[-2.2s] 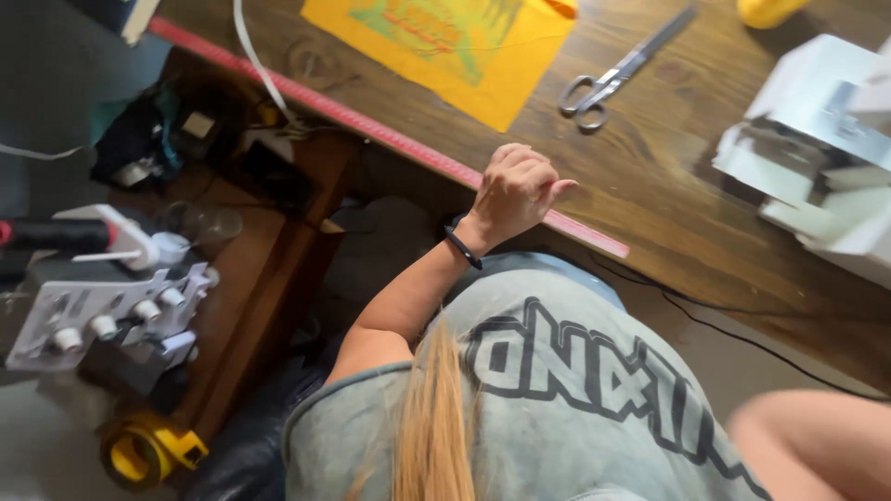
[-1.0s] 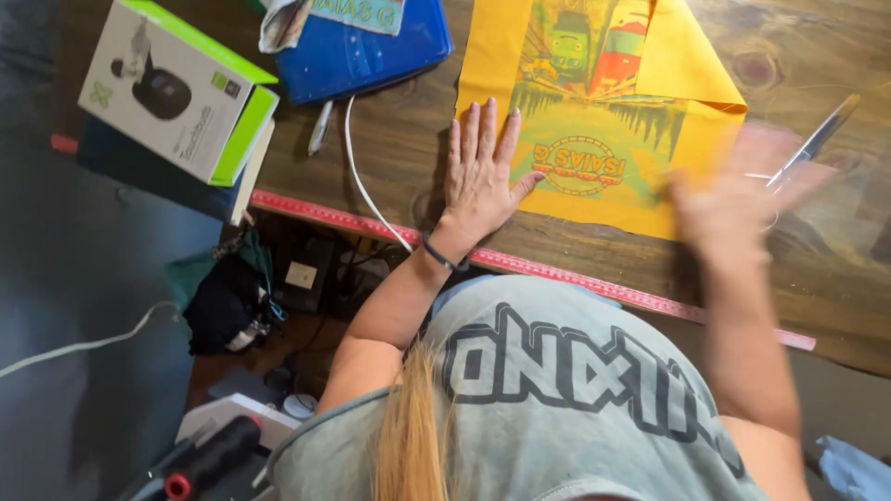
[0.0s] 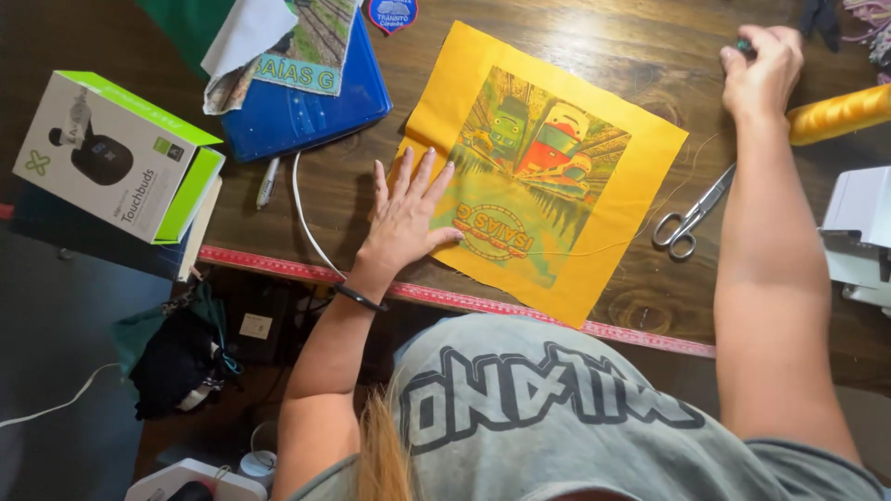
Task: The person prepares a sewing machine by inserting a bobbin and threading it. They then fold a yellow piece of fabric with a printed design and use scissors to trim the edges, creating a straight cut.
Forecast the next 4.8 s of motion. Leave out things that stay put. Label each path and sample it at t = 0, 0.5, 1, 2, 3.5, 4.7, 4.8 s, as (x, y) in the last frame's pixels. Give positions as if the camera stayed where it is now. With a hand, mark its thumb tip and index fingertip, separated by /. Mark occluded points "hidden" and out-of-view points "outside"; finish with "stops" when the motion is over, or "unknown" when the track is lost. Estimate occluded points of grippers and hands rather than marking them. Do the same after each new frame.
yellow printed fabric: (540, 170) (542, 146) (532, 141) (528, 160) (547, 195) (543, 222) (548, 216)
small teal thread bundle: (745, 49) (798, 74) hidden hidden hidden hidden hidden
left hand: (463, 238)/(451, 164) (526, 171)/(523, 85) (560, 197)/(556, 134) (575, 241)/(585, 186) (457, 170)/(432, 178) (420, 270)/(423, 264) (428, 232)/(426, 225)
right hand: (729, 50)/(746, 29) (635, 245)/(676, 196) (585, 254)/(596, 197) (599, 275)/(612, 247) (569, 303)/(570, 280) (656, 313)/(656, 315) (674, 276)/(675, 280)

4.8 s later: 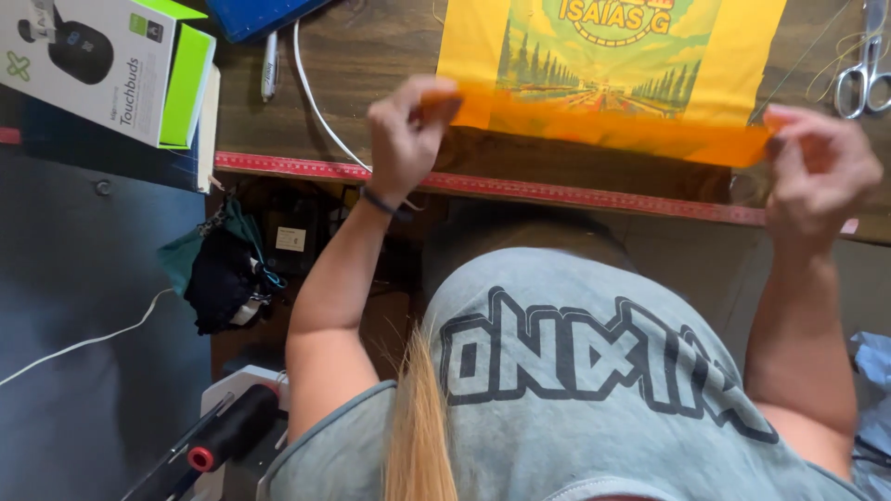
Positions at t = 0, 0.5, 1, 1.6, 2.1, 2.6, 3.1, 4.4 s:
yellow printed fabric: (607, 72) (611, 5) (610, 1) outside stops
left hand: (459, 100)/(457, 91) outside outside outside outside outside outside outside
right hand: (779, 125)/(780, 131) outside outside outside outside outside outside outside

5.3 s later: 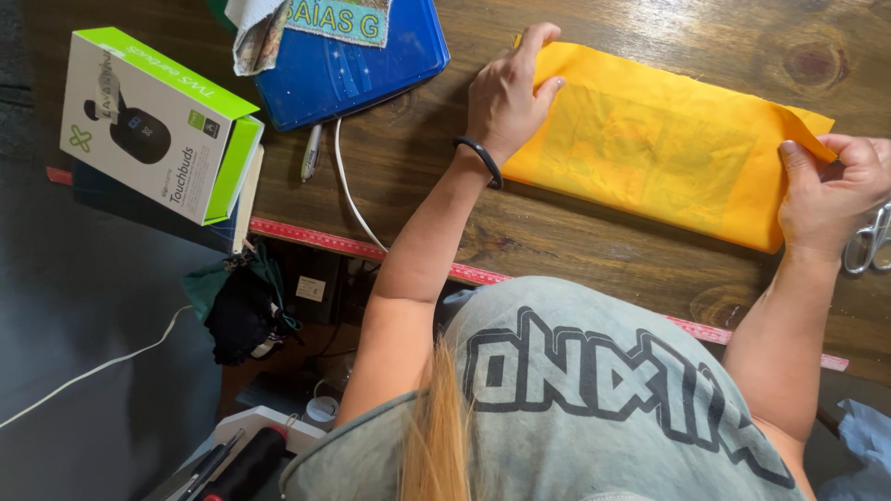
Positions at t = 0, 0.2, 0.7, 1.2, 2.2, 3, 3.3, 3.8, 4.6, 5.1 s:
yellow printed fabric: (654, 143) (654, 145) (660, 138) (666, 143) hidden (659, 153) (652, 162) (651, 184) (645, 194) (645, 194)
metal scissors: (871, 234) (871, 234) (871, 234) (871, 234) (871, 234) (884, 272) (851, 322) (765, 390) (802, 452) (738, 258)
left hand: (557, 82)/(550, 35) (555, 81)/(550, 36) (654, 182)/(656, 104) (638, 212)/(673, 145) unknown
right hand: (785, 138)/(817, 138) (786, 140)/(817, 138) (803, 141)/(839, 135) (668, 218)/(739, 172) (726, 295)/(784, 273) (841, 314)/(847, 313) (785, 357)/(821, 350) (714, 414)/(729, 385) (767, 435)/(751, 428) (694, 251)/(752, 269)

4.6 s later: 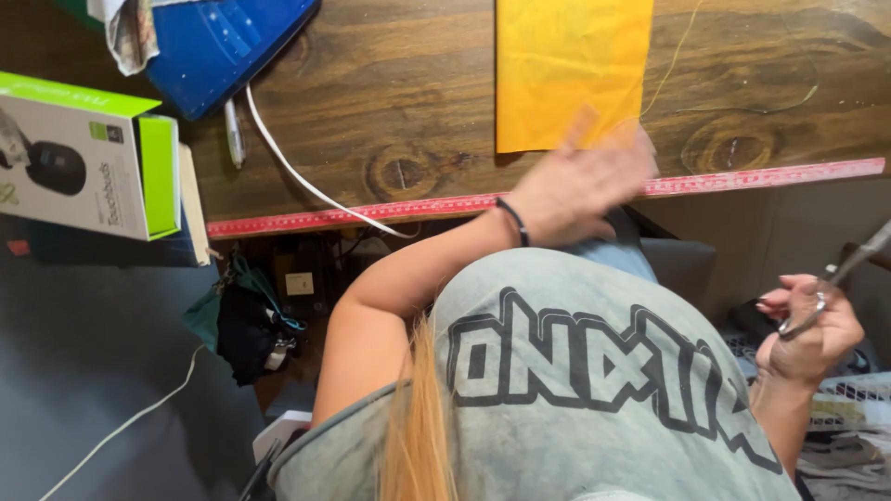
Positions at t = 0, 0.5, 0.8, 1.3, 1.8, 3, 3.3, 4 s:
yellow printed fabric: (574, 56) (574, 56) (568, 44) (597, 23) (560, 21) (548, 30) stops
metal scissors: (835, 276) (689, 74) (707, 136) (733, 230) (823, 202) (827, 72) outside (711, 186)
left hand: (604, 209)/(651, 163) (577, 163)/(598, 166) (534, 71)/(571, 28) (663, 107)/(621, 17) (573, 89)/(508, 13) (586, 84)/(591, 24) (501, 38)/outside (674, 156)/(689, 48)
right hand: (802, 280)/(785, 281) (656, 108)/(724, 102) unknown

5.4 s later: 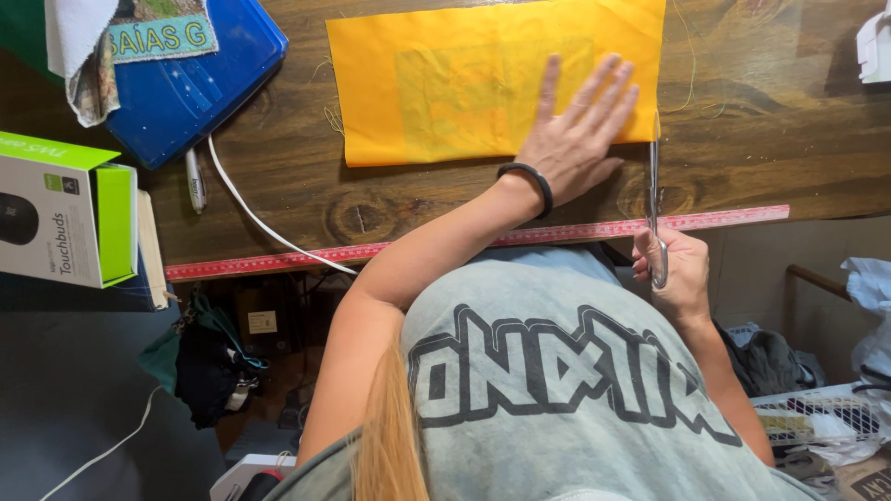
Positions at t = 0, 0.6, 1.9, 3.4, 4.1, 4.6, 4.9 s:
metal scissors: (654, 216) (662, 202) (656, 195) (666, 158) (668, 144) stops
left hand: (612, 154)/(638, 94) (645, 126)/(633, 141) (647, 130)/(637, 143) (646, 146)/(643, 149) (647, 153)/(649, 149) stops
right hand: (641, 228)/(637, 258) (652, 222)/(643, 257) (640, 218)/(637, 252) (654, 181)/(642, 224) (656, 164)/(643, 207) (657, 154)/(645, 197) (652, 158)/(646, 199)

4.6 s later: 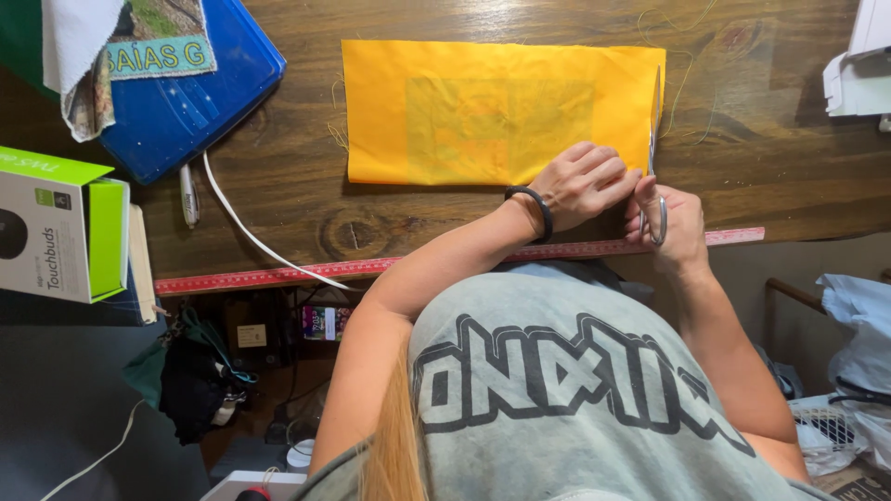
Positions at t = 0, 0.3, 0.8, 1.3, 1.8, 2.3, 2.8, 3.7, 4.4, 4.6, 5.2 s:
yellow printed fabric: (501, 114) (501, 114) (500, 116) (499, 118) (501, 119) (502, 120) (501, 118) (460, 112) (476, 111) stops
metal scissors: (653, 156) (652, 161) (655, 154) (655, 155) (659, 156) (663, 135) (726, 126) (653, 208) (637, 176) (655, 119) (635, 82)
left hand: (631, 180)/(632, 175) (629, 178)/(633, 174) (632, 178)/(633, 178) (629, 184)/(634, 178) (636, 182)/(633, 180) (630, 189)/(627, 189) (634, 195)/(627, 186) (563, 81)/(548, 1) (616, 62)/(632, 30) (617, 53)/(630, 41) (611, 43)/(626, 42)
right hand: (640, 176)/(629, 216) (636, 180)/(630, 218) (639, 171)/(632, 211) (650, 170)/(633, 211) (640, 172)/(638, 210) (648, 152)/(643, 193) (695, 149)/(682, 178) (626, 268)/(633, 255) (605, 242)/(640, 193) (601, 180)/(658, 138) (591, 142)/(637, 94)

